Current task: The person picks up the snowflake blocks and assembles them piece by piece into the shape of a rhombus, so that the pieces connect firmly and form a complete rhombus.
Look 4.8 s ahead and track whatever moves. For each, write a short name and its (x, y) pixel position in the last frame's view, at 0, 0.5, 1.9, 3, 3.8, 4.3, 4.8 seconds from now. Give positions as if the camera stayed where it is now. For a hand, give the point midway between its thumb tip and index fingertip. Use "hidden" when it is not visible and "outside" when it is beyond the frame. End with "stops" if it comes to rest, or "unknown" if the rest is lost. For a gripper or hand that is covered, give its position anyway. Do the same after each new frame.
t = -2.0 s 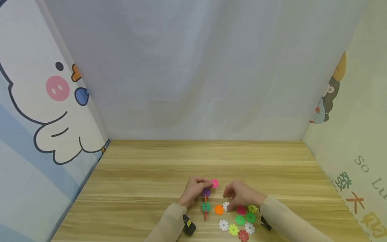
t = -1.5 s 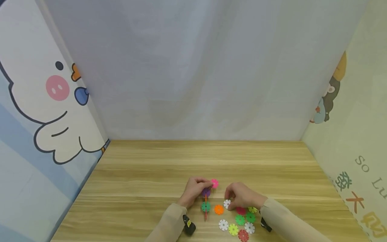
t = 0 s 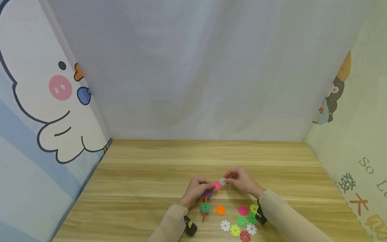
orange snowflake block: (221, 210) (221, 210) (221, 210) (220, 210) (222, 204) (226, 197) (226, 178)
right hand: (220, 176) (218, 178) (215, 180) (215, 202) (217, 199) (221, 189) (224, 173)

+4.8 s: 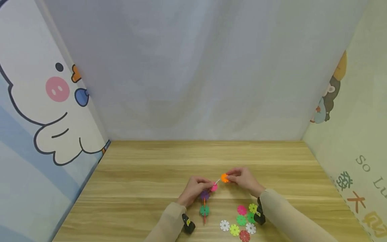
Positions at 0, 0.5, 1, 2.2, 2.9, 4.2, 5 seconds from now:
chain of linked snowflake blocks: (205, 196) (205, 196) (205, 197) (204, 198) (203, 197) (199, 201) (199, 201)
white snowflake block: (217, 182) (218, 182) (218, 183) (216, 185) (216, 185) (209, 186) (209, 186)
orange snowflake block: (225, 178) (224, 178) (223, 180) (222, 181) (222, 181) (214, 181) (213, 181)
right hand: (222, 173) (221, 173) (219, 174) (218, 175) (218, 175) (218, 212) (217, 217)

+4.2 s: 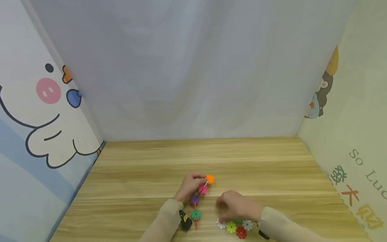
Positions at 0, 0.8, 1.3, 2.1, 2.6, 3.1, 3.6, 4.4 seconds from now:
chain of linked snowflake blocks: (195, 200) (195, 200) (195, 200) (200, 202) stops
white snowflake block: (221, 223) (218, 219) (215, 198) (214, 184) (214, 184) stops
right hand: (214, 210) (213, 215) (212, 193) (211, 180) (210, 181) (209, 183) (208, 183) (231, 190)

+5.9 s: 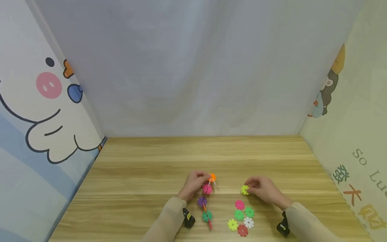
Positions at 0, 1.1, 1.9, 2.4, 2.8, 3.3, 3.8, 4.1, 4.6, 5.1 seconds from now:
yellow snowflake block: (245, 190) (224, 190) (220, 189) (219, 189) (218, 189) stops
right hand: (240, 184) (221, 184) (218, 183) (217, 184) stops

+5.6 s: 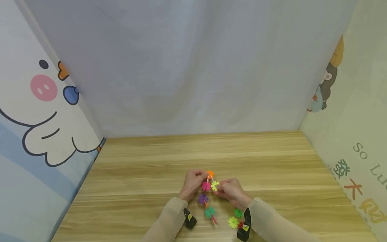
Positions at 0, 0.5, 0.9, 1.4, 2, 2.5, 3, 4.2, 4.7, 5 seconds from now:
chain of linked snowflake blocks: (203, 200) (204, 200) (203, 200) (201, 200) (212, 198) (216, 196) stops
white snowflake block: (208, 179) (208, 180) (207, 180) (201, 180) (199, 184) (200, 186) stops
orange snowflake block: (210, 175) (211, 175) (209, 174) (203, 175) (196, 180) (194, 184) stops
white snowflake block: (212, 179) (213, 180) (212, 179) (206, 178) (201, 178) (200, 180) stops
yellow snowflake block: (215, 186) (215, 186) (215, 184) (210, 181) (206, 178) stops
right hand: (213, 182) (213, 182) (213, 181) (209, 177) (204, 171) (211, 169) (229, 175) (243, 203) stops

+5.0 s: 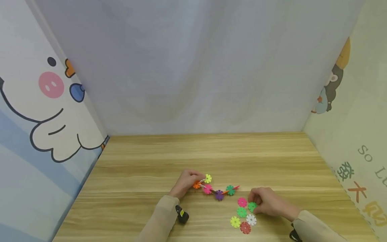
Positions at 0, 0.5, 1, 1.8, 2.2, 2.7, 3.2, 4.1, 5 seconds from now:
green snowflake block: (252, 206) (246, 185) (223, 177) (214, 179) (213, 179) (212, 178) (211, 178) stops
right hand: (246, 202) (241, 179) (220, 173) (211, 175) (211, 175) (211, 176) (209, 175) (214, 171) (237, 196)

